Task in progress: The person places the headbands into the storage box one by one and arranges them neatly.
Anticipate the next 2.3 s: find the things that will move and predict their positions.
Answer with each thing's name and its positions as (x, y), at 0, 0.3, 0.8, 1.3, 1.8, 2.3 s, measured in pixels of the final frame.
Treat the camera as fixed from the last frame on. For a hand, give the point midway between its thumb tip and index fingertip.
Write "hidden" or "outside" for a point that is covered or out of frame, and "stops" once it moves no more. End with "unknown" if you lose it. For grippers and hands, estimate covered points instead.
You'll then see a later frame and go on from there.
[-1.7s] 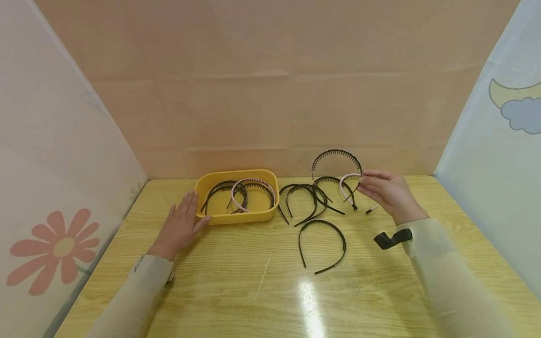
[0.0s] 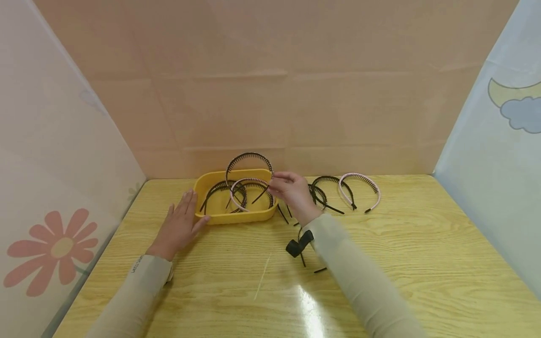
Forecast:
black toothed headband: (249, 176) (242, 180) (230, 186) (232, 190) stops
right hand: (275, 178) (264, 183) (250, 188) (247, 192) (248, 192) (251, 196)

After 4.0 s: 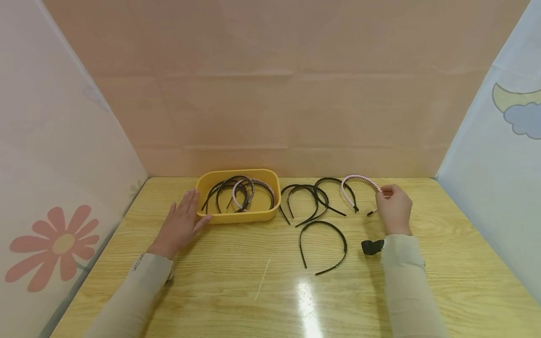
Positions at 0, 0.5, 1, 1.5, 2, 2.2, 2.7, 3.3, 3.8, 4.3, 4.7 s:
pink toothed headband: (362, 192) (362, 193) (362, 192) (363, 193) (363, 189) (361, 187) (346, 180) (321, 175) (292, 174) (270, 177) (257, 181)
right hand: (388, 191) (392, 199) (388, 205) (388, 204) (386, 200) (385, 196) (372, 188) (345, 183) (317, 182) (292, 185) (279, 188)

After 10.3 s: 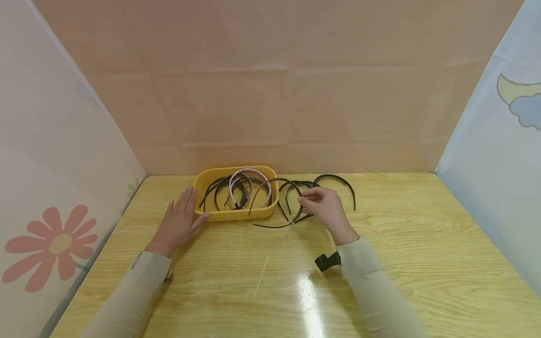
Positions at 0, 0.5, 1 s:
thin black toothed headband: (276, 202) (258, 187) (243, 182)
right hand: (304, 198) (286, 186) (267, 180)

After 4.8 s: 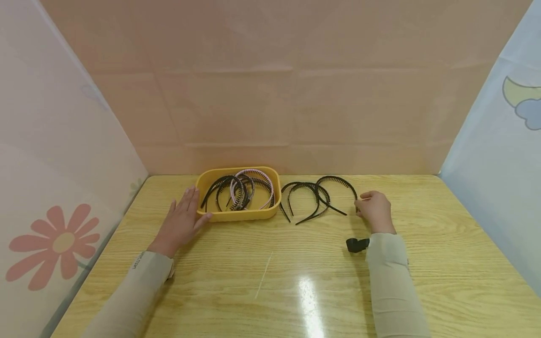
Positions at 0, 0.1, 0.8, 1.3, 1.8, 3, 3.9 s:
black toothed headband: (337, 192) (337, 192) (334, 190) (333, 184) (321, 176) (272, 184) (255, 183)
right hand: (365, 200) (365, 201) (361, 200) (361, 192) (349, 186) (298, 191) (277, 188)

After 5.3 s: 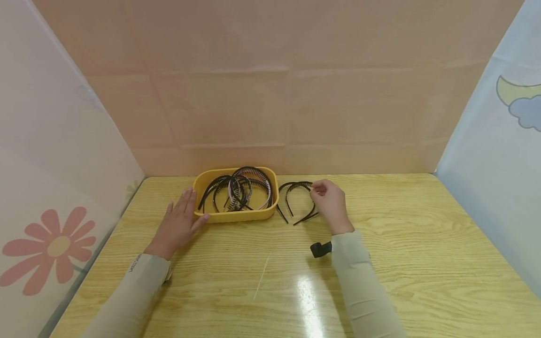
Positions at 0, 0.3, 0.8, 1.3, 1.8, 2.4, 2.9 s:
slim black headband: (296, 199) (296, 199) (296, 199) (296, 199) (297, 198) (300, 189) (287, 184)

